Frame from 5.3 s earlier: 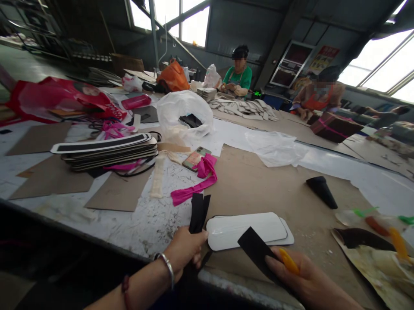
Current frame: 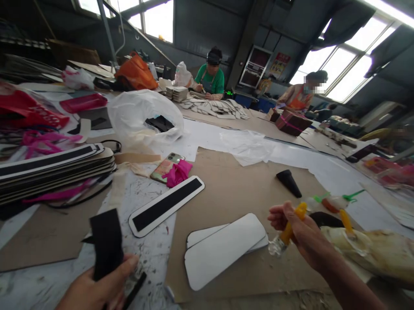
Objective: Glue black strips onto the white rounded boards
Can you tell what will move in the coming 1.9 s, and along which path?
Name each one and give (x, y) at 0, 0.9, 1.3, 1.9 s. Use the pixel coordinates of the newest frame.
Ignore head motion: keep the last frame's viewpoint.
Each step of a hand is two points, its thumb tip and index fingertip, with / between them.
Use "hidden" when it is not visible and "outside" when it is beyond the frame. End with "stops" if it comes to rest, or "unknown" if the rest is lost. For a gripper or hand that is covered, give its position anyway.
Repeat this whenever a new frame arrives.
yellow-handled glue brush: (289, 229) (243, 250) (256, 246) (268, 232)
bunch of black strips: (107, 250) (180, 251) (180, 251) (170, 249)
left hand: (145, 254)/(130, 279) (195, 266)/(188, 271) (191, 267)/(188, 273) (186, 262)/(177, 276)
right hand: (284, 204)/(270, 214) (241, 234)/(235, 245) (248, 232)/(250, 244) (263, 222)/(265, 234)

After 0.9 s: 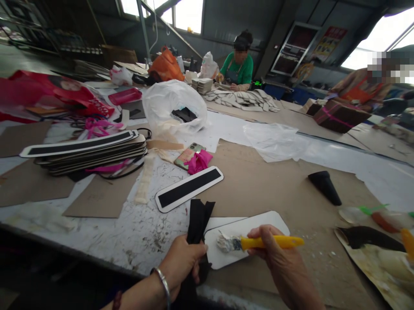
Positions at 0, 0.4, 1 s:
yellow-handled glue brush: (260, 243) (275, 242) (291, 232)
bunch of black strips: (197, 231) (197, 231) (188, 227)
left hand: (209, 247)/(202, 250) (206, 247)/(202, 252) (201, 242)/(193, 252)
right hand: (259, 227)/(251, 237) (267, 226)/(268, 240) (286, 220)/(287, 233)

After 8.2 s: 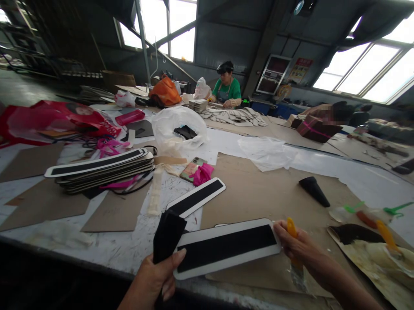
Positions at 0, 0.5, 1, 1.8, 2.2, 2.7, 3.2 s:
yellow-handled glue brush: (294, 250) (288, 248) (286, 245) (289, 253) (284, 253) (288, 256) (282, 243)
bunch of black strips: (167, 241) (169, 234) (171, 228) (176, 230) (173, 229) (174, 229) (176, 231)
right hand: (271, 224)/(276, 237) (267, 232)/(264, 238) (264, 228)/(268, 239) (264, 229)/(270, 239) (264, 230)/(270, 243) (268, 229)/(275, 242) (263, 223)/(269, 237)

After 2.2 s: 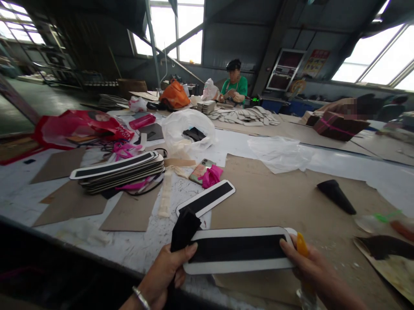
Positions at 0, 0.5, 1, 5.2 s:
yellow-handled glue brush: (305, 267) (309, 271) (302, 255) (302, 250)
bunch of black strips: (184, 232) (185, 232) (187, 234) (206, 235)
white rounded board: (237, 250) (231, 252) (231, 252) (197, 206)
black strip: (237, 248) (231, 250) (231, 250) (197, 206)
left hand: (199, 242)/(189, 256) (199, 242)/(186, 265) (200, 242)/(189, 266) (219, 241)/(215, 252)
right hand: (280, 239)/(288, 253) (284, 239)/(292, 253) (279, 231)/(285, 247) (302, 247)/(294, 245)

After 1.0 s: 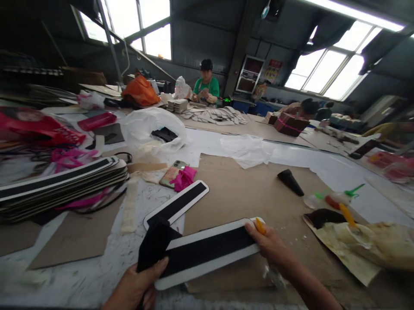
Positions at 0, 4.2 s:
bunch of black strips: (155, 247) (178, 242)
white rounded board: (206, 252) (169, 213)
black strip: (206, 251) (169, 212)
left hand: (169, 253)/(158, 282) (192, 246)/(188, 257)
right hand: (246, 223)/(253, 236) (263, 235)/(258, 234)

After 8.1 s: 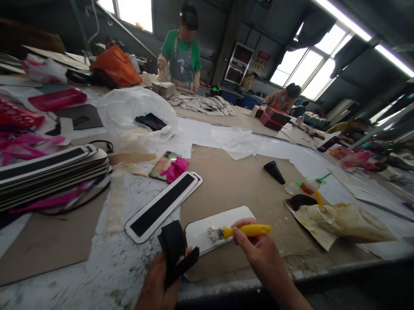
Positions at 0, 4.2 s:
yellow-handled glue brush: (239, 231) (206, 222)
bunch of black strips: (175, 251) (130, 307)
left hand: (180, 263)/(187, 247) (185, 273)/(193, 273)
right hand: (233, 229)/(233, 230) (206, 234)/(216, 232)

